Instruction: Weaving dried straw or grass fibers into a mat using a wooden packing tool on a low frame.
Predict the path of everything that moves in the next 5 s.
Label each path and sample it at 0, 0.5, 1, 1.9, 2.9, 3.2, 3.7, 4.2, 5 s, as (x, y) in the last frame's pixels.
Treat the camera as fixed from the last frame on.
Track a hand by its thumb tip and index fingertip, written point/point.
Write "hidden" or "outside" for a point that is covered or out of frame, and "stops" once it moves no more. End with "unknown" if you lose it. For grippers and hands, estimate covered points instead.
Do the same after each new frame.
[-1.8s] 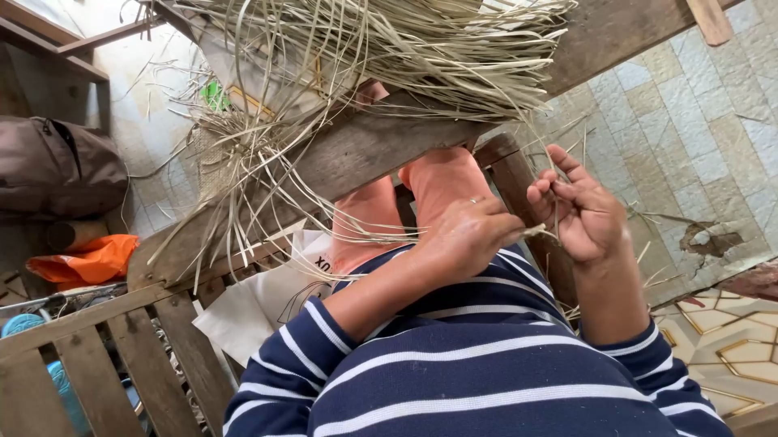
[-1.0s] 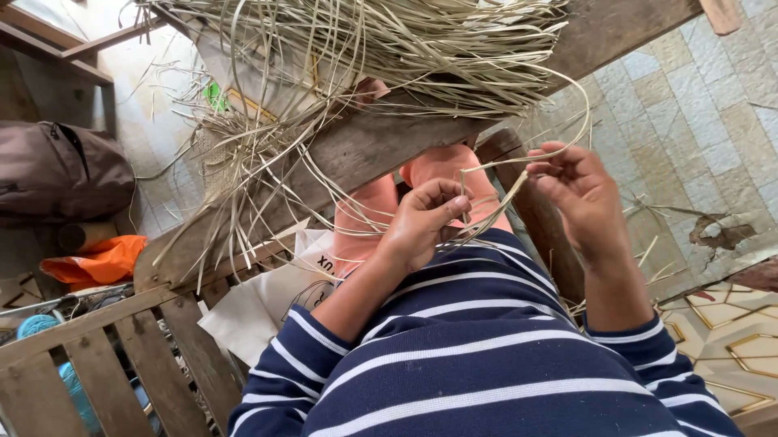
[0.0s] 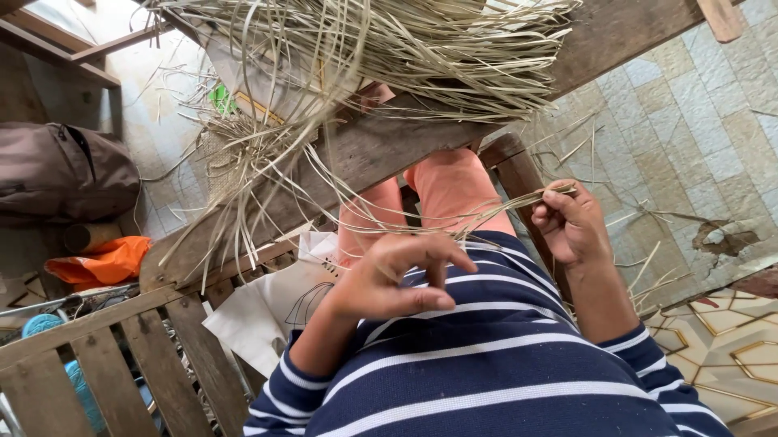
single dried straw strip: (480, 216) (401, 309) (404, 275) (409, 211) (466, 227) (503, 281) (514, 239) (508, 200) (514, 180)
small bunch of dried straw strips: (456, 225) (450, 211) (451, 217) (443, 242) (419, 194) (418, 163) (458, 252) stops
left hand: (453, 305)/(466, 266) outside unknown
right hand: (552, 194)/(554, 190) (576, 193)/(580, 191) (566, 174)/(568, 173) (494, 191)/(493, 178) (473, 173)/(468, 172) (518, 136)/(519, 137) (539, 182)/(532, 183) (587, 143)/(587, 144) (619, 105)/(633, 104)

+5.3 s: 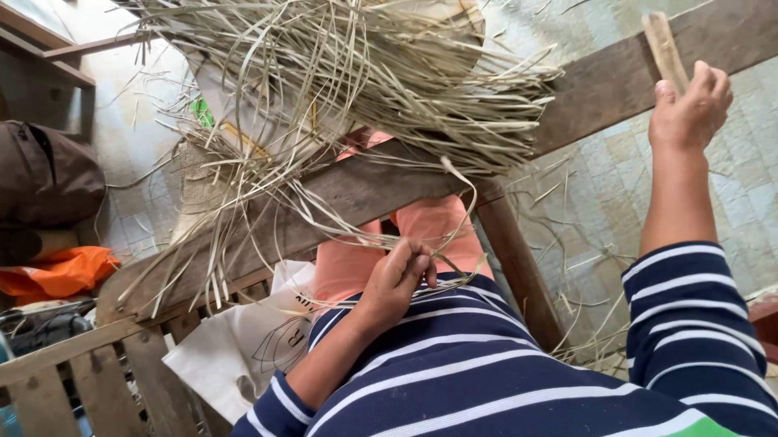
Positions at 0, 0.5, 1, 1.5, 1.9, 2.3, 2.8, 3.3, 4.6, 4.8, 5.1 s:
flat wooden tool: (666, 58) (716, 52) (428, 265) (599, 152) (433, 247) (592, 158) (519, 168) (426, 245) (449, 233) (438, 248) (471, 235)
single dried straw strip: (462, 222) (454, 227) (425, 257) (484, 273) (493, 240) (473, 266) (439, 294) (409, 254) (431, 279) (435, 285) (445, 285)
left hand: (423, 260)/(429, 260) (425, 259)/(429, 254) (430, 266)/(428, 272) (435, 318)/(430, 321) (440, 301)/(434, 303) (410, 330)/(401, 334) (421, 305)/(413, 317) (387, 268)/(396, 261) (428, 298)/(424, 299) (435, 301)/(428, 303) (437, 298)/(430, 303)
right hand: (668, 85)/(695, 66) (692, 70)/(676, 78) (421, 258)/(431, 259) (589, 158)/(581, 168) (447, 269)/(448, 265) (577, 166)/(575, 187) (493, 182)/(518, 181) (432, 269)/(433, 259) (436, 272)/(445, 250) (438, 293)/(437, 265) (453, 282)/(465, 255)

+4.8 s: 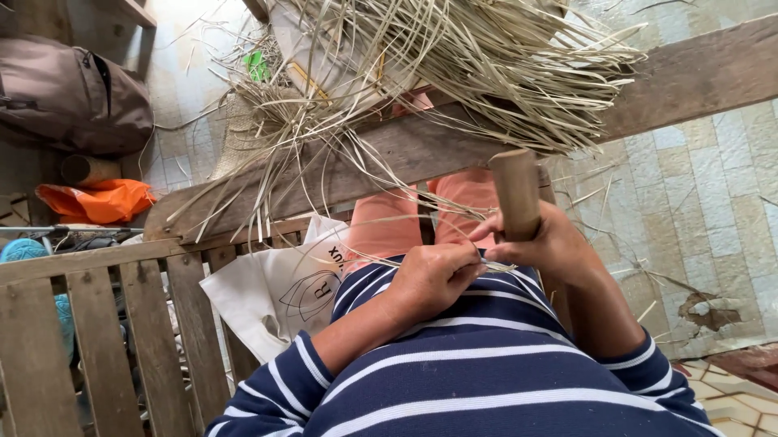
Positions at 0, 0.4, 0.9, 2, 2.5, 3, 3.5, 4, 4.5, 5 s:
flat wooden tool: (517, 200) (552, 193) outside (557, 215) (650, 175) (545, 200) (587, 159) (531, 187) (530, 173) (571, 164)
single dried straw strip: (483, 252) (493, 254) (600, 270) (514, 220) (544, 229) (516, 244) (523, 230) (500, 209) (498, 221) (508, 224)
left hand: (480, 269)/(472, 269) (482, 266)/(474, 269) (459, 274)/(461, 271) (513, 234)/(501, 241) (511, 254)/(495, 264) (497, 257)/(501, 257) (474, 262)/(479, 268) (494, 226)/(488, 231) (481, 239)/(474, 222) (478, 255)/(464, 261)
right hand: (484, 261)/(488, 233) (502, 253)/(520, 228) outside (527, 223)/(513, 219) (616, 176)/(598, 188) (538, 206)/(514, 237) (561, 174)/(582, 201) (503, 197)/(497, 206) (508, 188)/(525, 209) (541, 177)/(548, 196)

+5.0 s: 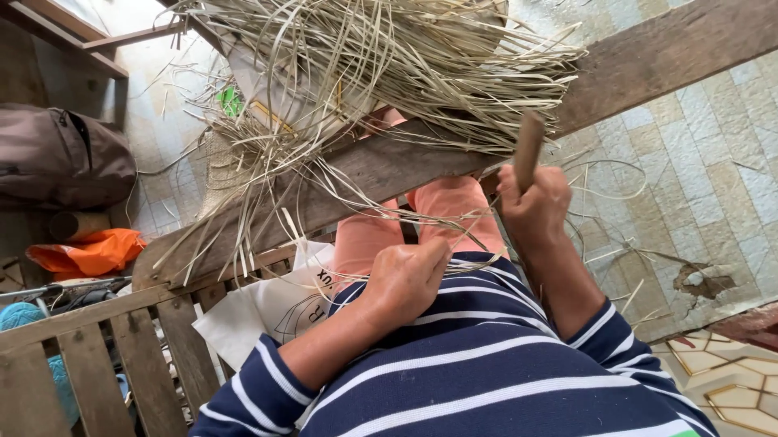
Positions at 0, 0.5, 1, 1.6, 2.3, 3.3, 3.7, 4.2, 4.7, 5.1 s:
flat wooden tool: (526, 155) (497, 169) (530, 149) (524, 146) (465, 176) (475, 158) (457, 202) (495, 151) (451, 182) (690, 152)
single dried straw strip: (474, 221) (466, 230) (478, 230) (470, 224) (455, 227) (456, 238) (435, 221) (434, 211) (444, 227) (405, 235)
left hand: (447, 255)/(435, 263) (422, 254)/(435, 239) (422, 277)/(420, 278) (431, 270)/(427, 282) (442, 252)/(432, 254) (415, 274)/(425, 261) (437, 244)/(425, 249) (395, 244)/(386, 245) (443, 249)/(434, 252) (376, 266)/(375, 270)
right hand: (500, 171)/(511, 188) (483, 188)/(472, 207) (516, 164)/(534, 184) (505, 163)/(497, 169) (453, 190)/(474, 209) (472, 192)/(492, 185) (441, 217)/(437, 220) (479, 167)/(494, 187) (441, 199)/(461, 208) (666, 163)/(643, 176)

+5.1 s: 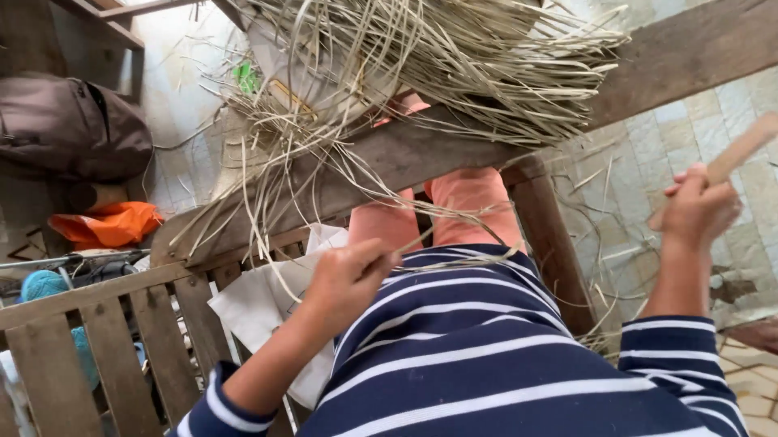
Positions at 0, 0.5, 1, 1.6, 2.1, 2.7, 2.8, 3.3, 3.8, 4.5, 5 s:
flat wooden tool: (723, 164) (508, 249) (679, 189) (494, 199) (467, 304) (541, 278) (545, 284) (555, 257) (579, 196) (629, 96) (636, 89)
single dried straw strip: (425, 234) (477, 239) (478, 201) (411, 215) (436, 251) (429, 222) (433, 227) (434, 228) (428, 205) (464, 86) (466, 83)
left hand: (394, 264)/(393, 267) (459, 255)/(450, 258) (316, 230)/(319, 214) (360, 213)/(367, 207) (425, 196)/(447, 193) (327, 169)/(341, 167) (322, 170)/(334, 168) (299, 170)/(311, 168) (267, 162)/(273, 152) (298, 29)/(315, 35) (294, 32)/(255, 2)
right hand: (697, 174)/(671, 186) (505, 252)/(501, 243) (672, 208)/(678, 208) (478, 222)/(481, 223) (476, 306)/(467, 297) (535, 297)/(524, 291) (538, 301)/(522, 295) (549, 285)/(540, 280) (553, 224)/(551, 219) (587, 119)/(596, 115) (596, 105)/(607, 100)

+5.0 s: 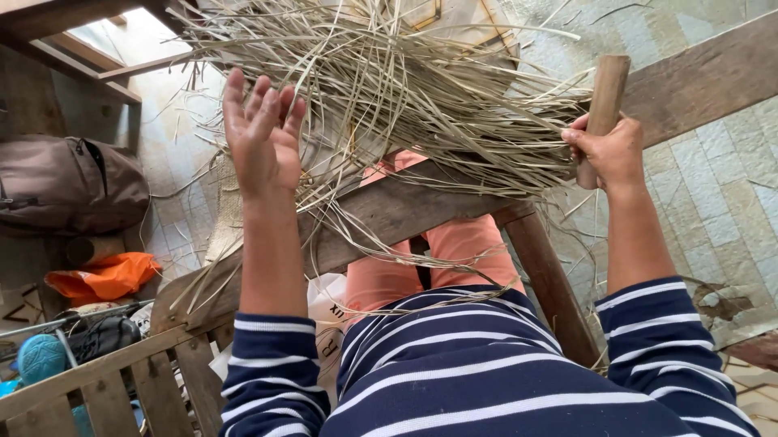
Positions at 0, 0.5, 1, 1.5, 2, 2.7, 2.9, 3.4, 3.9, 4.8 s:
flat wooden tool: (603, 119) (606, 115) (606, 169) (529, 232) (524, 253) (555, 269) (568, 267) (615, 252) (606, 259) (582, 263)
small bunch of dried straw strips: (438, 303) (438, 303) (438, 303) (438, 303) (438, 303) (431, 280) (435, 284) (445, 273) (447, 267) (467, 289)
left hand: (272, 96)/(236, 69) (220, 194)/(208, 177) (227, 253)/(218, 242) (250, 256)/(241, 247) (308, 297)/(319, 295) (343, 313)/(344, 302) (335, 305)/(339, 296) (329, 288)/(333, 283) (305, 269)/(306, 262) (442, 279)/(454, 267)
right hand: (568, 135)/(577, 129) (573, 128)/(578, 124) (572, 192)/(575, 189) (504, 250)/(508, 238) (520, 281)/(512, 269) (539, 284)/(536, 281) (550, 279)/(548, 270) (587, 263)/(591, 254) (580, 274)/(579, 267) (552, 289)/(550, 280)

